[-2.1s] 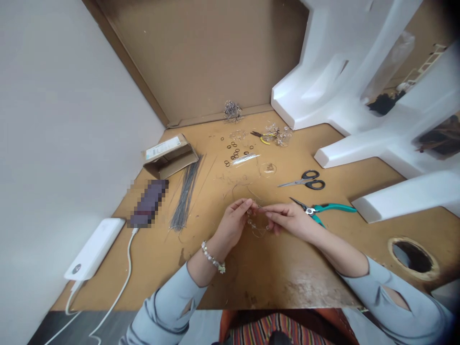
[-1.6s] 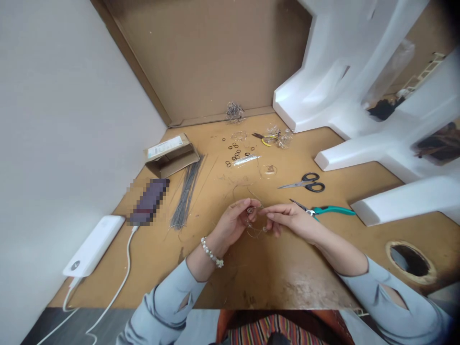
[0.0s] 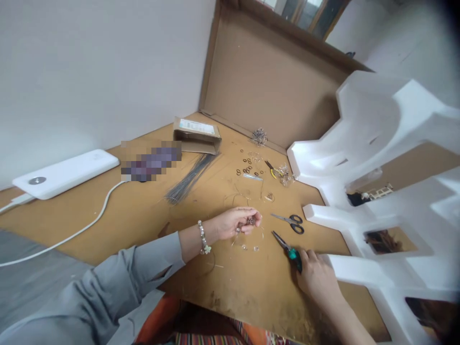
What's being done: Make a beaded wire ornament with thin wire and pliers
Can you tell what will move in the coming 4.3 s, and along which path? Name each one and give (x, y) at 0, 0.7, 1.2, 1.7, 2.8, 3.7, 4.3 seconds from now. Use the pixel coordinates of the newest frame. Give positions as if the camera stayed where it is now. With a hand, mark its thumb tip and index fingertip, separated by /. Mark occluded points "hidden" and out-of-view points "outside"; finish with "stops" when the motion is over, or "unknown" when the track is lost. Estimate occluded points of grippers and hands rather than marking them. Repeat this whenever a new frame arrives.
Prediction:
teal-handled needle-nose pliers: (293, 254) (287, 262) (285, 258) (284, 258) (287, 260) (287, 262) (299, 264)
left hand: (256, 211)/(258, 220) (259, 216)/(262, 225) (257, 215)/(261, 225) (257, 216)/(261, 225) (258, 216)/(260, 225) (262, 218)/(263, 228) (262, 214)/(267, 235)
right hand: (302, 267)/(297, 250) (295, 285)/(281, 266) (292, 279)/(281, 270) (292, 279)/(280, 268) (293, 281)/(285, 275) (299, 285)/(284, 270) (313, 283)/(297, 260)

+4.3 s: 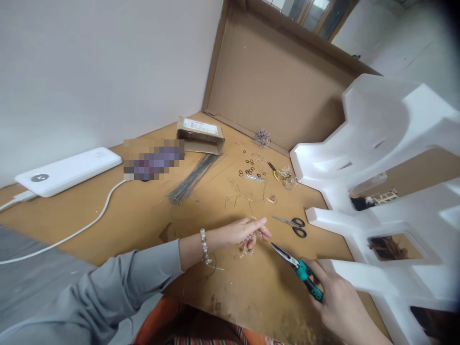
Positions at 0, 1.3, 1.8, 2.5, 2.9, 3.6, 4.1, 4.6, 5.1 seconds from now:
teal-handled needle-nose pliers: (302, 270) (291, 257) (296, 259) (295, 257) (295, 258) (302, 251) (294, 247) stops
beaded wire loop ornament: (250, 246) (244, 260) (250, 259) (254, 247) (253, 249) (258, 232) (257, 229) stops
left hand: (265, 218)/(270, 239) (251, 259)/(268, 267) (253, 252)/(272, 249) (260, 237)/(268, 233) (260, 235)/(259, 243) (259, 226)/(259, 231) (259, 222)/(259, 227) (256, 221)/(256, 225) (261, 216)/(255, 225)
right hand: (316, 290)/(300, 266) (321, 264)/(298, 248) (331, 274)/(304, 255) (324, 270)/(302, 251) (325, 272)/(303, 250) (317, 267)/(310, 244) (308, 260)/(302, 239) (306, 262)/(298, 240) (304, 258)/(300, 238)

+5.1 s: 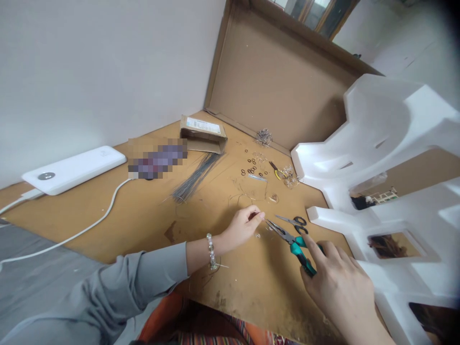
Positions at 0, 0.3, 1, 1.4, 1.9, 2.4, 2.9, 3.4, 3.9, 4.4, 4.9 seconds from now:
teal-handled needle-nose pliers: (296, 244) (293, 243) (290, 242) (299, 244) (298, 245) (299, 247) (298, 246) (302, 244) (301, 251) (288, 250) (354, 256)
beaded wire loop ornament: (259, 227) (258, 228) (259, 230) (263, 230) (263, 233) (264, 235) (263, 233) (268, 231) (269, 239) (266, 236) (266, 237)
left hand: (265, 214)/(259, 223) (263, 213)/(257, 224) (262, 213)/(256, 225) (268, 218)/(264, 227) (267, 221)/(265, 227) (267, 223)/(265, 230) (266, 222)/(264, 229) (267, 224)/(265, 229) (270, 224)/(264, 226) (268, 218)/(266, 225) (268, 220)/(268, 230)
right hand: (307, 255)/(304, 236) (304, 253)/(301, 235) (299, 251)/(299, 236) (307, 250)/(307, 235) (308, 255)/(305, 237) (312, 257)/(308, 241) (313, 257)/(307, 241) (321, 254)/(311, 235) (305, 261)/(304, 247) (282, 259)/(286, 241) (278, 243)/(273, 230)

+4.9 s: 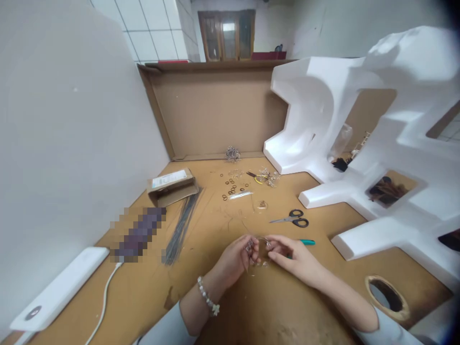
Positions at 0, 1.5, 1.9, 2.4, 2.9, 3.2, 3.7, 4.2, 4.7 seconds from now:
beaded wire loop ornament: (258, 253) (258, 246) (257, 229) (258, 229) (260, 236) stops
left hand: (252, 236)/(258, 245) (250, 234)/(247, 240) (244, 229)/(242, 233) (249, 234)/(247, 240) (247, 231)/(247, 233) (247, 231)/(248, 235) (250, 235)/(247, 234) (258, 247)/(256, 237) (252, 236)/(253, 235)
right hand: (270, 253)/(265, 241) (268, 240)/(265, 233) (262, 247)/(258, 246) (272, 231)/(269, 236) (273, 233)/(273, 240) (269, 237)/(273, 240) (270, 236)/(271, 230) stops

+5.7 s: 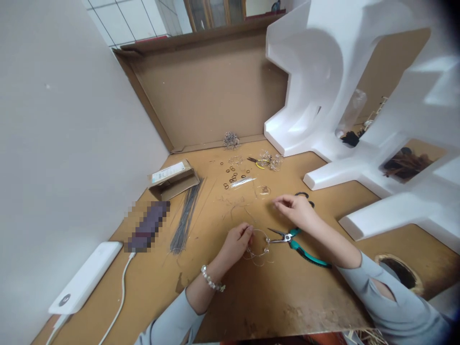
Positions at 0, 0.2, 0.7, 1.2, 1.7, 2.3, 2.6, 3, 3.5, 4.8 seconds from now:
thin curved gold wire piece: (261, 191) (261, 191) (261, 191) (260, 189) (258, 186) (262, 199) (266, 194) (261, 196) (261, 196) (258, 200)
left hand: (254, 226)/(253, 237) (255, 229)/(253, 238) (255, 230)/(255, 236) (254, 230)/(254, 236) (255, 232)/(255, 234) (258, 205)/(261, 206) (261, 200)/(264, 202) (262, 198)/(261, 200) (263, 195)/(260, 196) (260, 193)/(259, 199)
right hand: (275, 203)/(272, 204) (263, 184)/(264, 182) (249, 177)/(252, 173) unknown

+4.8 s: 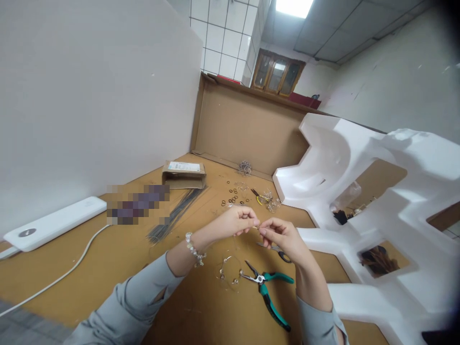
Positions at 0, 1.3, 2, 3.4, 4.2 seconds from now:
teal-handled needle-nose pliers: (264, 283) (274, 284) (315, 270) (328, 274) (318, 264)
thin curved gold wire piece: (257, 227) (256, 233) (258, 238) (266, 255) (259, 238)
left hand: (261, 223)/(257, 227) (260, 227)/(257, 233) (262, 232)/(258, 238) (272, 251)/(267, 254) (263, 233)/(260, 244)
right hand: (260, 230)/(260, 232) (286, 311)/(275, 283) (319, 279)/(313, 254) (351, 277)/(347, 278) (326, 274)/(318, 246)

